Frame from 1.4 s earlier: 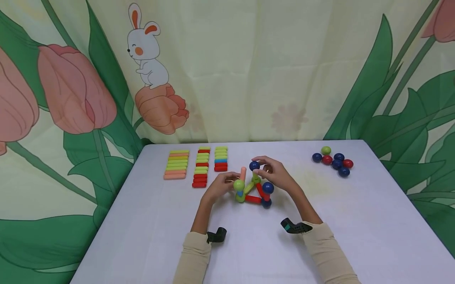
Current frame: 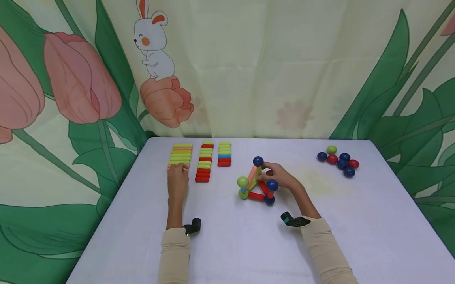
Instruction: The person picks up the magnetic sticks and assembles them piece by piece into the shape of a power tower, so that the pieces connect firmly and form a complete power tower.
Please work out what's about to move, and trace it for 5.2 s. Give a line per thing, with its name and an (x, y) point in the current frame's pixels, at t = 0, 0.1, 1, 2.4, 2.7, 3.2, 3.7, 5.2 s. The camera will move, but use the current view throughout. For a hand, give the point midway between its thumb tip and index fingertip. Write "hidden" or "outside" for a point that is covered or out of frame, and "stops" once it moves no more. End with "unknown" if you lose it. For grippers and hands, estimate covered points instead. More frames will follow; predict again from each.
long pink magnetic stick: (252, 174) (252, 174) (259, 171) (260, 169) (260, 169) (260, 169) (262, 170) (263, 174)
long pink magnetic stick: (181, 169) (181, 169) (183, 169) (248, 182) (250, 181) (250, 180) (250, 176) (250, 172)
left hand: (190, 170) (181, 171) (186, 169) (254, 181) (255, 179) (255, 179) (254, 177) (176, 171)
right hand: (259, 173) (260, 174) (270, 174) (272, 176) (271, 176) (272, 176) (273, 178) (271, 189)

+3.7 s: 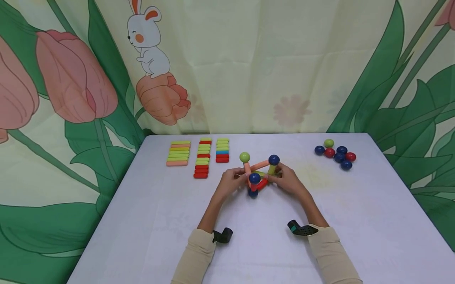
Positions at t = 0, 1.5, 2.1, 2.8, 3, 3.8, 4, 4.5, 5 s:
magnetic stick-and-ball tower: (258, 175) (258, 177) (255, 172) (249, 172) stops
long pink magnetic stick: (248, 172) (248, 168) (247, 163) stops
long pink magnetic stick: (177, 163) (177, 167) (175, 159) (243, 182) (246, 181) (245, 178) (244, 178) (246, 177) (250, 177)
left hand: (252, 173) (174, 169) (177, 163) (249, 182) (251, 181) (250, 179) (248, 179) (231, 166) (213, 169)
right hand: (271, 173) (269, 184) (265, 184) (259, 188) (259, 187) (258, 182) (257, 184) (259, 182) (262, 182)

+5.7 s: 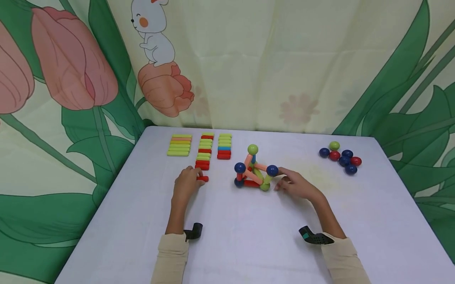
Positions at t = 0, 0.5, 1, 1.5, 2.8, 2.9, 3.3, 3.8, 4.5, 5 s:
short red magnetic stick: (202, 178) (238, 151) (247, 156) stops
short red magnetic stick: (203, 167) (203, 167) (203, 167) (203, 167) (208, 164) (213, 163) (234, 155) (246, 158) (256, 169) (258, 172)
left hand: (206, 180) (240, 151) (250, 155) (249, 157) (212, 169) (216, 164) (237, 157) (246, 160) (258, 170) (257, 168)
right hand: (277, 177) (264, 148) (255, 146) (257, 146) (275, 172) stops

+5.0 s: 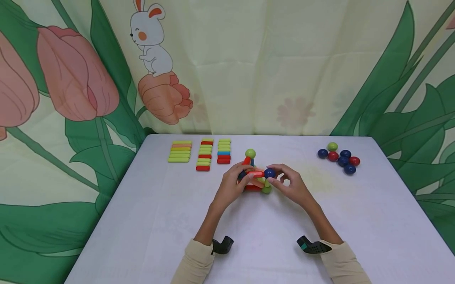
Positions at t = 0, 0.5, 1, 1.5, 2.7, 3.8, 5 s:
short red magnetic stick: (247, 161) (249, 165) (251, 165) (250, 166) (249, 173) (251, 175) (253, 174)
short red magnetic stick: (256, 174) (262, 173) (266, 169) (265, 168) (264, 172) (265, 174) (268, 176)
short red magnetic stick: (203, 169) (206, 169) (205, 172) (217, 164) (254, 159) (256, 165) (261, 165)
left hand: (255, 171) (215, 169) (208, 174) (221, 166) (254, 157) (237, 155) (214, 171)
right hand: (272, 175) (278, 167) (278, 162) (277, 160) (274, 160) (275, 163) (274, 181)

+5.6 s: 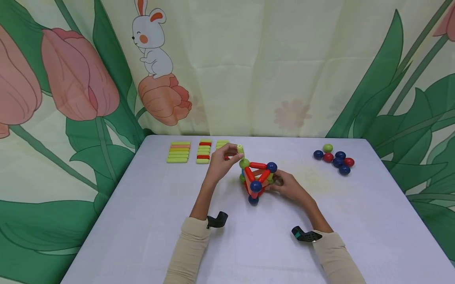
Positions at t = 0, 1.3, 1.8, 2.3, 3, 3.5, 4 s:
magnetic stick-and-ball tower: (257, 178) (258, 174) (258, 168) (259, 166) stops
short red magnetic stick: (250, 174) (249, 167) (251, 160) (252, 157) stops
short red magnetic stick: (264, 176) (262, 174) (260, 169) stops
short red magnetic stick: (258, 166) (261, 162) (263, 158) stops
short lime-green magnetic stick: (240, 151) (250, 149) (256, 142) (259, 140) stops
short lime-green magnetic stick: (203, 162) (203, 161) (203, 169) (212, 169) (246, 153) stops
left hand: (244, 152) (208, 165) (207, 171) (215, 172) (250, 155) (251, 156) (231, 158)

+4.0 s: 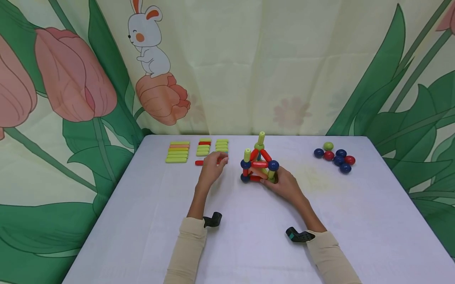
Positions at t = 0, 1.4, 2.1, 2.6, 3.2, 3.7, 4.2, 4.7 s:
short lime-green magnetic stick: (247, 155) (248, 147) (246, 144) (245, 145) (246, 146) (245, 150) (245, 158) (246, 160)
short red magnetic stick: hidden (234, 171) (264, 154) (267, 156) (268, 157) (271, 158) stops
dark blue magnetic ball: (345, 168) (345, 168) (345, 168) (345, 168) (345, 168) (345, 168) (344, 170) (335, 157)
left hand: (231, 158) (241, 175) (267, 157) (268, 157) (243, 149) (248, 158) (251, 164) (257, 164)
right hand: (268, 176) (267, 177) (266, 180) (268, 180) (336, 157) (351, 165) (350, 169) (339, 155)

